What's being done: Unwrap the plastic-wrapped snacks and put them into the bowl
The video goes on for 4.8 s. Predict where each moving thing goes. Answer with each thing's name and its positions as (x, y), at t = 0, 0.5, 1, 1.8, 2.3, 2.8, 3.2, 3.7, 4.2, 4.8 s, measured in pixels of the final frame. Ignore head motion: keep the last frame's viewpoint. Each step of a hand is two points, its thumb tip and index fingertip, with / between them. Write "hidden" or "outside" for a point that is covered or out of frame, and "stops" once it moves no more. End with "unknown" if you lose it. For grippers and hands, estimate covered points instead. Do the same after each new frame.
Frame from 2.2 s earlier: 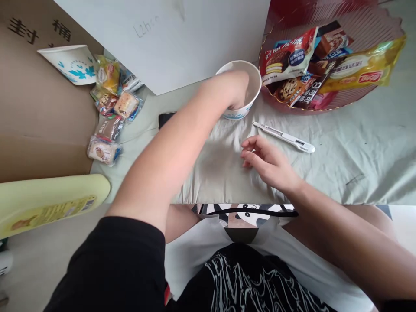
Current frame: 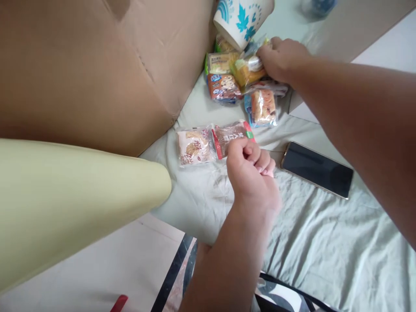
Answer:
white utility knife: outside outside outside outside outside outside outside (393, 251) outside outside
pink snack packets: hidden hidden (336, 106) (409, 248) (415, 247) (408, 222) (411, 219) outside outside (405, 243)
clear plastic wrap sheet: hidden hidden (342, 105) outside outside (414, 222) outside outside outside (406, 236)
left hand: (242, 131)/(242, 157) (232, 124)/(229, 160) (269, 120)/(262, 158) outside/(409, 228) outside/(415, 233) outside/(389, 200) outside/(388, 200) outside/(402, 188) outside/(407, 213) outside/(376, 190)

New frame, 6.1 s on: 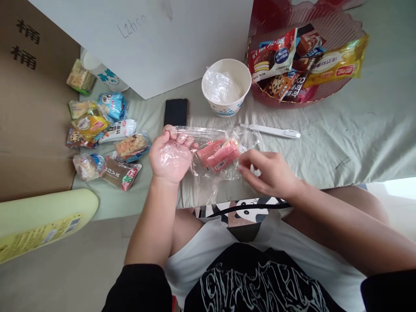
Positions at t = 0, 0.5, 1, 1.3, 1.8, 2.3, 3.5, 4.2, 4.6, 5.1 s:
pink snack packets: (218, 154) (230, 155) (342, 47) (307, 76) stops
clear plastic wrap sheet: (211, 156) (200, 185) (204, 168) (208, 168) (200, 198) (229, 155) (221, 142) (219, 147) (220, 148) (225, 151)
left hand: (172, 126)/(170, 142) (162, 133)/(163, 148) (165, 130)/(164, 148) (169, 127)/(168, 146) (174, 135)/(177, 152) (193, 142)/(207, 143) (171, 134)/(173, 140) unknown
right hand: (239, 169)/(234, 164) (230, 163)/(226, 153) (281, 112)/(274, 100) (319, 85)/(343, 42) (235, 162)/(230, 149) (273, 109)/(265, 128) (281, 115)/(284, 105) (266, 125)/(262, 111) (272, 120)/(274, 121) (297, 110)/(291, 116)

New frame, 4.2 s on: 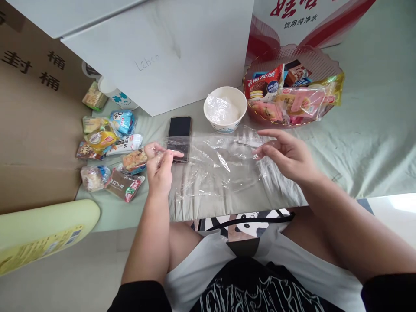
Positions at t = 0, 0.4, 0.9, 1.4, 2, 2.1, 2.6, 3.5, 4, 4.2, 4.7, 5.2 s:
clear plastic wrap sheet: (220, 163) (221, 164) (225, 167) (227, 163) (226, 164) (227, 161) (227, 205) (222, 159) (224, 155) (226, 160) (227, 183) (227, 168)
right hand: (262, 146)/(258, 132) (268, 140)/(269, 140) (286, 136)/(283, 138) (273, 138)/(278, 137) (268, 141)/(274, 142) (272, 139)/(279, 140) (262, 163)/(248, 154) (242, 155)/(247, 144) (243, 162)/(238, 152) (246, 159)/(243, 160) (243, 167)/(243, 160) (233, 169)/(239, 170)

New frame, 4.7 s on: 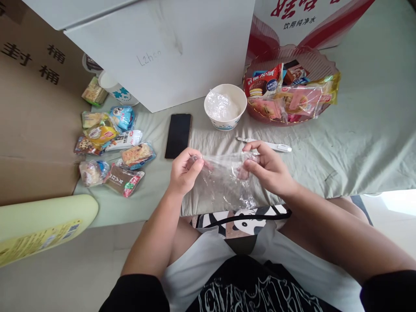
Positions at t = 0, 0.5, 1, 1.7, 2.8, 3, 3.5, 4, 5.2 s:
white utility knife: (268, 145) (268, 145) (268, 145) (268, 145) (268, 145) (268, 145) (268, 145) (268, 145) (256, 136)
clear plastic wrap sheet: (226, 178) (225, 164) (227, 167) (232, 157) (187, 150) (209, 114) (234, 101) (221, 106) (221, 106)
blue and orange snack packets: (138, 155) (138, 155) (138, 155) (138, 155) (138, 155) (138, 155) (138, 156) (139, 157) (220, 147)
clear plastic wrap sheet: (138, 155) (138, 155) (138, 155) (138, 155) (138, 155) (138, 155) (138, 156) (139, 157) (220, 147)
left hand: (205, 158)/(201, 163) (217, 162)/(214, 162) (201, 157)/(204, 165) (224, 166)/(224, 156) (188, 154)/(183, 158) (202, 129)/(203, 128) (229, 101)/(237, 104) (148, 169)/(133, 158) (221, 160)/(215, 136)
right hand: (241, 161)/(242, 155) (232, 163)/(237, 165) (249, 152)/(246, 162) (232, 170)/(245, 172) (234, 169)/(236, 171) (236, 167)/(237, 171) (238, 165)/(240, 168) (233, 168)/(236, 172) (261, 142)/(249, 141)

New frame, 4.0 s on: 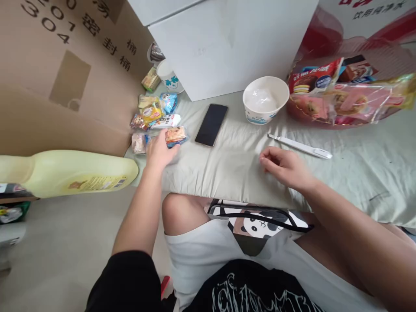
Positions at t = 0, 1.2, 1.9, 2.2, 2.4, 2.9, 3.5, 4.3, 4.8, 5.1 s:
white utility knife: (302, 146) (293, 130) (270, 151) (293, 139) (306, 144) stops
blue and orange snack packets: (175, 136) (251, 136) (256, 142) (247, 138) (261, 155) (258, 154) (251, 147) (239, 150) (247, 155) (250, 156)
clear plastic wrap sheet: (175, 136) (251, 137) (256, 142) (247, 138) (262, 155) (258, 154) (257, 149) (253, 151) (262, 148) (253, 145)
left hand: (180, 148)/(171, 135) (251, 147)/(247, 127) (246, 145)/(237, 131) (242, 143)/(237, 129) (252, 156)/(249, 142) (247, 149)/(248, 137) (247, 149)/(246, 146) (210, 130)/(205, 127) (232, 139)/(228, 142) (222, 135)/(217, 139)
right hand: (260, 159)/(262, 164) (298, 137)/(283, 136) (272, 152)/(265, 150) (296, 143)/(292, 139) (274, 156)/(270, 144) (273, 159)/(264, 161) (271, 158)/(266, 149) (297, 138)/(297, 142) (280, 160)/(273, 150) (269, 160)/(262, 152)

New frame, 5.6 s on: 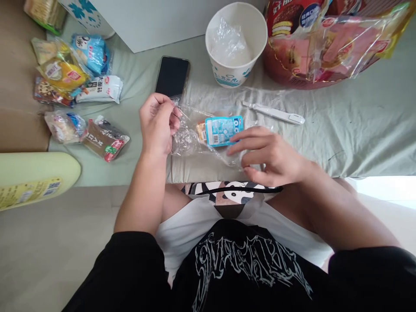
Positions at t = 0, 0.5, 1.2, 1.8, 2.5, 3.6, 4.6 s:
blue and orange snack packets: (222, 131) (220, 143) (264, 106) outside outside stops
clear plastic wrap sheet: (211, 134) (218, 148) (206, 144) (201, 139) (199, 153) (218, 118) (210, 120)
left hand: (174, 102)/(167, 106) (187, 99)/(188, 117) (156, 95)/(153, 107) (163, 97)/(159, 112) (120, 117)/(153, 139) (164, 95)/(136, 68) (152, 94)/(143, 88)
right hand: (242, 166)/(245, 171) (221, 154)/(214, 123) (241, 125)/(239, 102) (329, 27)/outside (228, 135)/(245, 90) (273, 101)/(294, 84) (266, 109)/(266, 93)

